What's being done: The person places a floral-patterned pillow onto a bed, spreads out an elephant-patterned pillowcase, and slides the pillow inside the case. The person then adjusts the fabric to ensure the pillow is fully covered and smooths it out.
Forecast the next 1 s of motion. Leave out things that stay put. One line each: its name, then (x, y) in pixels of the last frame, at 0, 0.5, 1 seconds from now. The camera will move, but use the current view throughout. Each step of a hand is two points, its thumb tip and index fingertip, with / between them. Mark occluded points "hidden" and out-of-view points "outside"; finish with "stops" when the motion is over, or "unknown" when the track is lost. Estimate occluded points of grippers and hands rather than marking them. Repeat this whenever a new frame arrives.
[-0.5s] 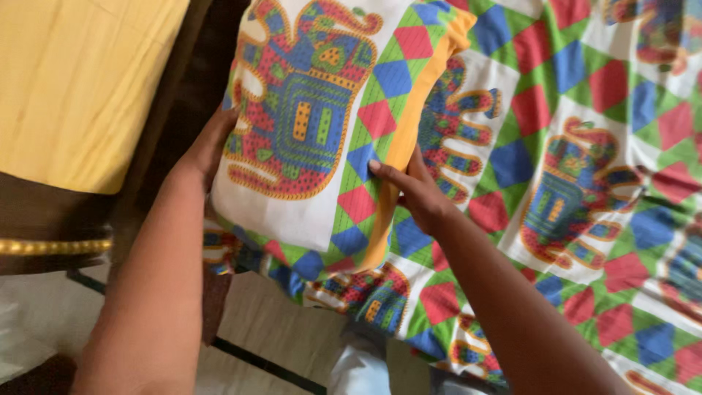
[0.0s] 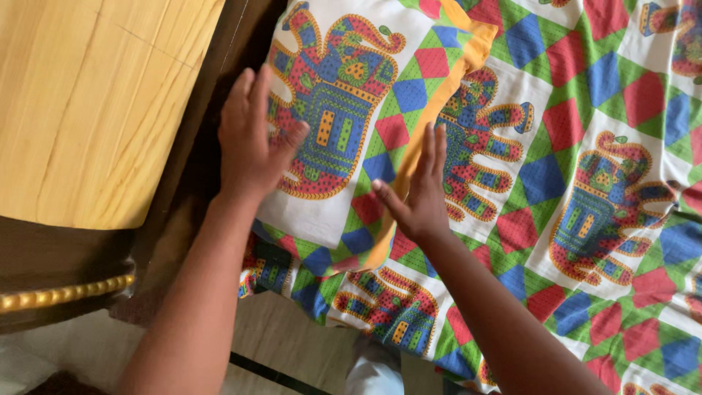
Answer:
pillow in elephant-patterned pillowcase: (356, 123) (352, 133) (362, 142)
left hand: (305, 126)/(263, 66) (348, 155)/(325, 101) (361, 158)/(334, 106)
right hand: (373, 184)/(432, 125) (341, 198)/(364, 133) (409, 196)/(439, 138)

